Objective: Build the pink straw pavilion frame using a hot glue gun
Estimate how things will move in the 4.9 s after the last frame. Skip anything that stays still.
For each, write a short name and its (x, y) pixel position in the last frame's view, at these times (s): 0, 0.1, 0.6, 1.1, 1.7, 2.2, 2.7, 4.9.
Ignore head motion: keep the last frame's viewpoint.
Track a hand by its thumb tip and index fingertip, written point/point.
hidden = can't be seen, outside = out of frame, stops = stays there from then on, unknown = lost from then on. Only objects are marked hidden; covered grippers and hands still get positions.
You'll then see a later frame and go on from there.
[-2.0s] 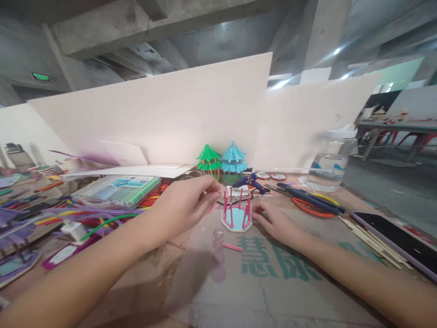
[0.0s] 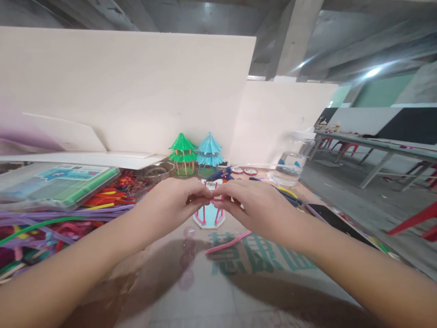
left hand: (207, 198)/(211, 203) (207, 196)/(210, 201) (213, 193)/(218, 193) (206, 203)/(209, 202) (210, 201)/(217, 200) (207, 202)/(214, 195) (207, 201)/(211, 202) unknown
right hand: (220, 199)/(215, 199) (223, 195)/(212, 197) (216, 197)/(216, 201) (225, 199)/(222, 204) (220, 199)/(215, 204) (221, 197)/(217, 199) (223, 195)/(215, 197) (228, 199)/(224, 202)

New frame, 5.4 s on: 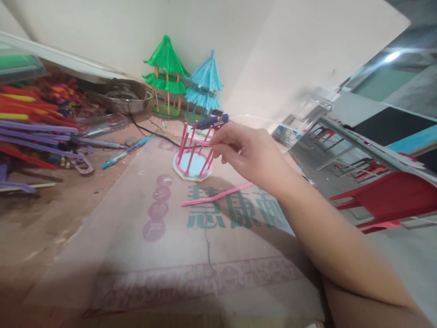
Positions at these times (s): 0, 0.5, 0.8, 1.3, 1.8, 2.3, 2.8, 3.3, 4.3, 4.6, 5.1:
short pink straw piece: (203, 143) (200, 141) (217, 121) (199, 140) (203, 132) (205, 133) (196, 138) (195, 143) stops
right hand: (217, 146)/(209, 150) (211, 143)/(200, 146) (225, 129)/(217, 136) (207, 143)/(202, 150) (213, 136)/(208, 143) (221, 135)/(212, 140) (211, 142)/(197, 142) (208, 143)/(197, 146) (215, 147)/(211, 150) (212, 146)/(211, 149) (214, 147)/(206, 149)

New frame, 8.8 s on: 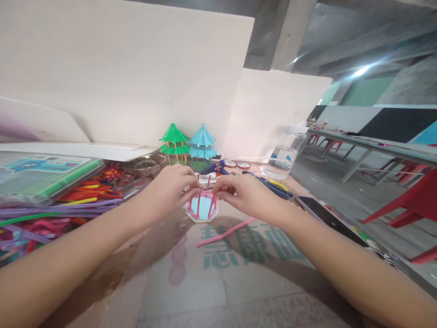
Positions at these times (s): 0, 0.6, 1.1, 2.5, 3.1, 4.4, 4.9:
scissors with red and yellow handles: (277, 187) (277, 187) (277, 187) (277, 187) (277, 187) (267, 181) hidden
long dark blue stapler: (272, 188) (272, 188) (272, 188) (272, 188) (264, 183) (257, 200) (257, 200)
short pink straw piece: (206, 193) (206, 193) (206, 194) (215, 185) (201, 167) (203, 170) (191, 157)
left hand: (201, 189)/(196, 193) (200, 188)/(196, 193) (200, 188)/(196, 193) (217, 190)/(218, 195) (200, 169)/(198, 178) (200, 173)/(197, 180) (191, 156)/(188, 166)
right hand: (220, 193)/(213, 197) (216, 193)/(212, 196) (219, 194)/(214, 196) (222, 188)/(219, 197) (264, 180)/(262, 176) (259, 184)/(256, 178) (269, 200)/(263, 188)

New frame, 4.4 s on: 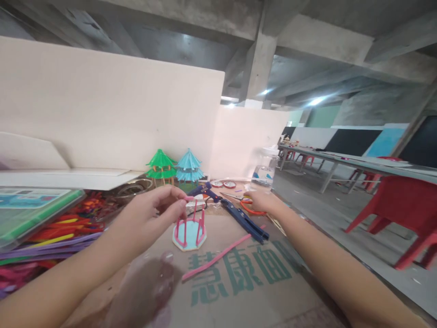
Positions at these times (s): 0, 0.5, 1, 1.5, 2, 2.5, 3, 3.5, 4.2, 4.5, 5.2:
scissors with red and yellow handles: (249, 204) (254, 222) hidden hidden hidden (247, 198) (249, 214) (248, 213) (250, 212) (250, 214) (253, 215)
short pink straw piece: (190, 198) (178, 189) (173, 175) (189, 207) (189, 208) (171, 181) (154, 193) (155, 196) (157, 200) hidden hidden
left hand: (187, 202)/(185, 208) (178, 188)/(176, 196) (174, 184)/(168, 196) (187, 212)/(182, 225) (186, 213)/(181, 225) (172, 184)/(168, 195) (153, 194)/(147, 202) (138, 211)/(139, 214) (159, 204)/(156, 208) unknown
right hand: (247, 204)/(243, 199) (253, 223)/(248, 210) (197, 237)/(200, 220) (198, 261)/(192, 233) (199, 259)/(195, 236) (233, 202)/(235, 201) (248, 213)/(248, 212) (247, 213)/(247, 207) (247, 211)/(246, 205) (247, 207)/(246, 204) (206, 200)/(207, 196)

